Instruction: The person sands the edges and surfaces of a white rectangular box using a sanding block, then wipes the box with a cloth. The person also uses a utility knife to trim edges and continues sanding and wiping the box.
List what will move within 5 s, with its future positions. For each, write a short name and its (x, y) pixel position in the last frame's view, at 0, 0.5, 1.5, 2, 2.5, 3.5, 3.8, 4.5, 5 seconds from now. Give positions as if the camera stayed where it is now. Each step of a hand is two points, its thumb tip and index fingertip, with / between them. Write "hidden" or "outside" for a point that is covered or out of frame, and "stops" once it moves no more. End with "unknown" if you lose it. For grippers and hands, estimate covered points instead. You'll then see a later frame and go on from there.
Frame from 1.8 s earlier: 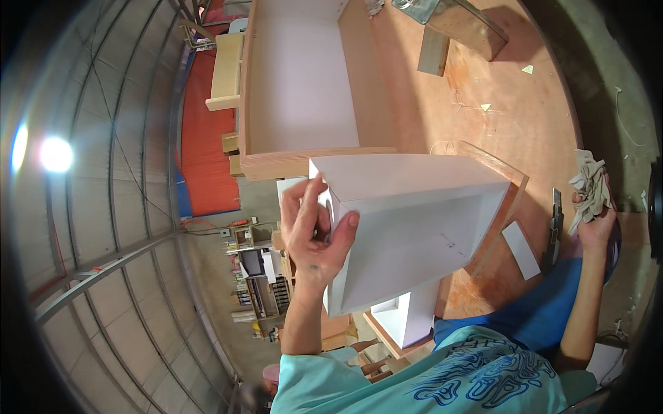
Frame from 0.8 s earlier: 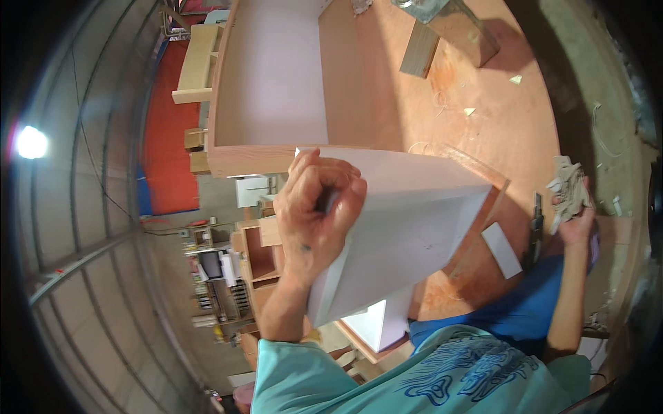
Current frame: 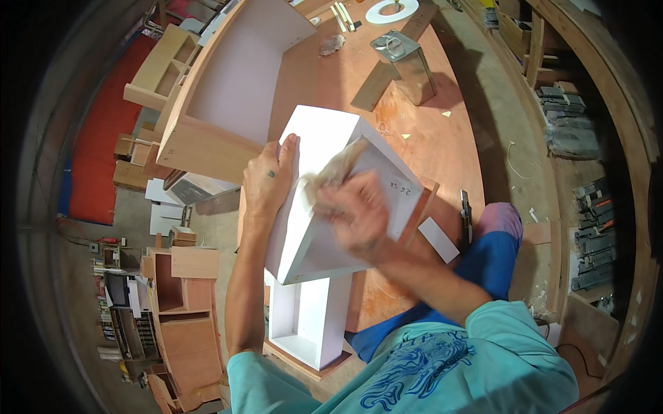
white drawer box: (337, 191) (330, 200) (334, 189) (354, 170) (336, 174) (342, 180) (349, 170) (334, 169) (330, 189)
crumpled beige cloth: (331, 178) (343, 156) (388, 94) (331, 272) (311, 238) (340, 260) (338, 262) (288, 269) (474, 114)
left hand: (291, 135)/(273, 149) (290, 134)/(278, 152) (293, 130)/(288, 145) (297, 126)/(296, 140) (280, 178)/(283, 188) (273, 184)/(277, 187) (269, 185)/(275, 183) (261, 196)/(263, 188) (303, 244)/(287, 193)
right hand: (322, 198)/(324, 184) (343, 177)/(342, 158) (381, 105)/(388, 87) (349, 282)/(326, 272) (333, 251)/(306, 247) (347, 271)/(329, 274) (346, 276)/(332, 277) (304, 267)/(301, 265) (481, 106)/(476, 101)

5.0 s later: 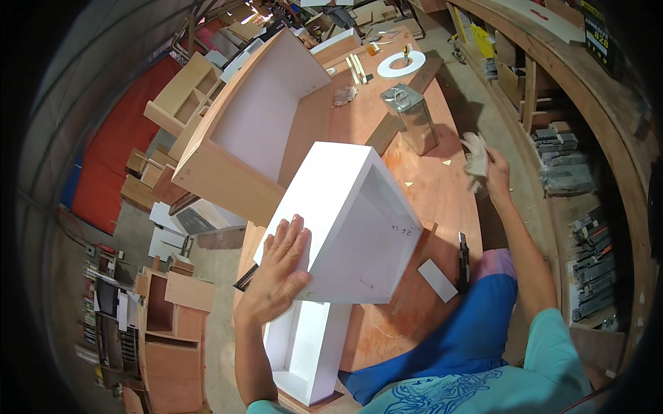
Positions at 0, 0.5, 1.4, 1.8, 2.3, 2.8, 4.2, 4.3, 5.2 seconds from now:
white drawer box: (342, 223) (352, 229) (334, 228) (334, 228) (335, 223) (341, 238) (379, 223) (380, 222) (350, 221)
crumpled beige cloth: (476, 160) (469, 219) (432, 254) (282, 235) (399, 129) (445, 229) (451, 229) stops
white-backed wooden sanding block: (437, 280) (437, 280) (437, 280) (437, 280) (437, 280) (437, 280) (452, 256) (454, 256) (453, 235)
left hand: (315, 265)/(304, 220) (366, 139)/(357, 125) (437, 294)/(393, 224) (412, 308)/(359, 301) (320, 283)/(282, 271) (297, 290)/(257, 284) (342, 216)/(350, 181) (348, 207)/(351, 171) (377, 172)/(378, 161)
right hand: (482, 152)/(477, 148) (475, 214)/(469, 210) (451, 241)/(426, 233) (338, 254)/(319, 241) (405, 133)/(403, 130) (453, 228)/(453, 219) (452, 258)/(445, 240) (453, 258)/(445, 242) (459, 225)/(451, 217)

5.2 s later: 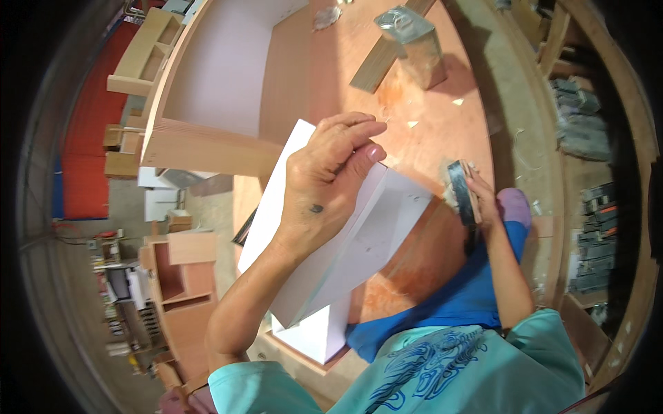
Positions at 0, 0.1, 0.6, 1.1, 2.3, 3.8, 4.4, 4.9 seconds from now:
white drawer box: (347, 228) (324, 230) (313, 242) (307, 235) (297, 244) (289, 249) (277, 265) (309, 230)
white-backed wooden sanding block: (462, 193) (467, 181) (478, 204) (397, 234) (336, 284) (374, 116) (333, 205) (377, 119)
left hand: (380, 155)/(380, 137) (391, 157)/(392, 135) (367, 217)/(375, 166) (317, 295)/(303, 285) (313, 288)/(310, 297) (322, 296)/(319, 304) (329, 286)/(318, 299) (313, 281)/(313, 291)
right hand: (469, 179)/(458, 165) (476, 164)/(461, 156) (493, 181)/(474, 177) (438, 204)/(417, 168) (395, 253)/(364, 225) (414, 100)/(398, 57) (373, 161)/(348, 124) (412, 109)/(395, 71)

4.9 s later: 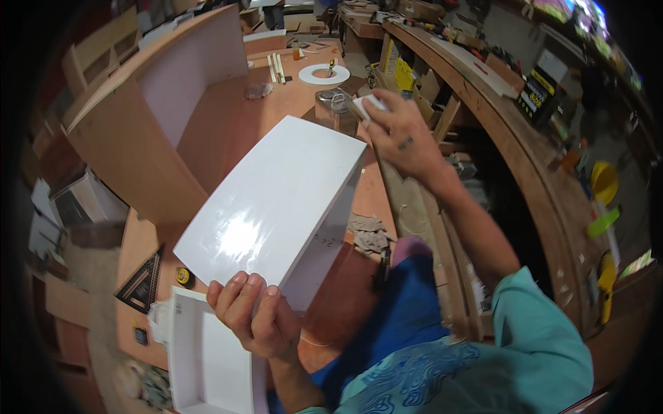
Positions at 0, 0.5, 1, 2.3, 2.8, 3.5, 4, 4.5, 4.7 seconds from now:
white drawer box: (280, 207) (272, 218) (271, 215) (268, 218) (258, 232) (264, 238) (267, 233) (274, 224) (272, 227)
white-backed wooden sanding block: (371, 109) (326, 234) (391, 158) (339, 222) (294, 215) (281, 274) (288, 311) (305, 289) (374, 265)
left hand: (261, 291)/(272, 292) (262, 291)/(272, 292) (267, 295)/(278, 296) (292, 286)/(287, 289) (281, 277)/(244, 278) (286, 264)/(211, 264) (293, 275)/(232, 268) (294, 267)/(233, 270) (287, 287)/(244, 278)
right hand: (368, 128)/(361, 104) (340, 247)/(317, 211) (389, 166)/(374, 136) (345, 228)/(316, 198) (309, 238)/(277, 208) (307, 292)/(261, 262) (317, 310)/(268, 290) (327, 303)/(287, 272) (368, 264)/(350, 225)

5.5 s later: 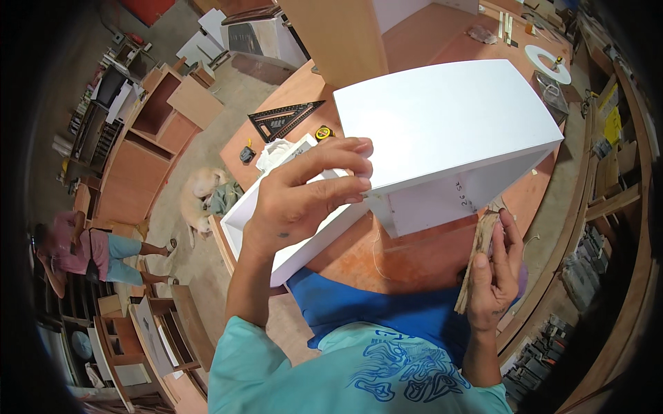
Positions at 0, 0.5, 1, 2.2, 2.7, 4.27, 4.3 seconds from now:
white drawer box: (443, 140) (441, 139) (438, 131) (428, 134) (437, 129) (446, 133) (447, 133)
white-backed wooden sanding block: (480, 259) (451, 227) (422, 206) (448, 131) (412, 179) (400, 202) (393, 201)
left hand: (358, 203)/(366, 186) (362, 208)/(355, 137) (409, 201)/(409, 144) (409, 194)/(393, 135) (401, 194)/(391, 135) (392, 186)/(384, 134) (392, 187)/(385, 134)
right hand: (479, 258)/(492, 222) (438, 250)/(447, 206) (412, 234)/(403, 183) (442, 163)/(426, 112) (410, 205)/(395, 148) (394, 248)/(388, 191) (387, 246)/(384, 191)

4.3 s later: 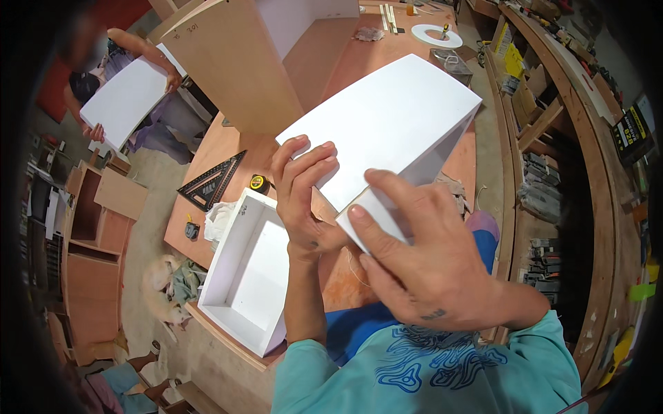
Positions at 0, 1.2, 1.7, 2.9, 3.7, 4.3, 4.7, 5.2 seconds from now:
crumpled beige cloth: (453, 188) (453, 188) (453, 188) (443, 196) (441, 203) (399, 239) (419, 227) hidden
white-backed wooden sanding block: (373, 217) (454, 79) (467, 205) (468, 210) (454, 224) (478, 178) (486, 189) (491, 206)
left hand: (356, 206)/(334, 163) (340, 208)/(317, 169) (349, 230)/(344, 206) (446, 200)/(441, 185) (427, 180)/(430, 192) (411, 241)/(402, 227) (374, 224)/(348, 191) (443, 163)/(437, 126)
right hand: (384, 257)/(364, 213) (450, 104)/(448, 79) (477, 192)/(471, 182) (480, 203)/(475, 195) (447, 212)/(440, 198) (477, 196)/(479, 160) (483, 192)/(486, 161) (488, 207)/(491, 180)

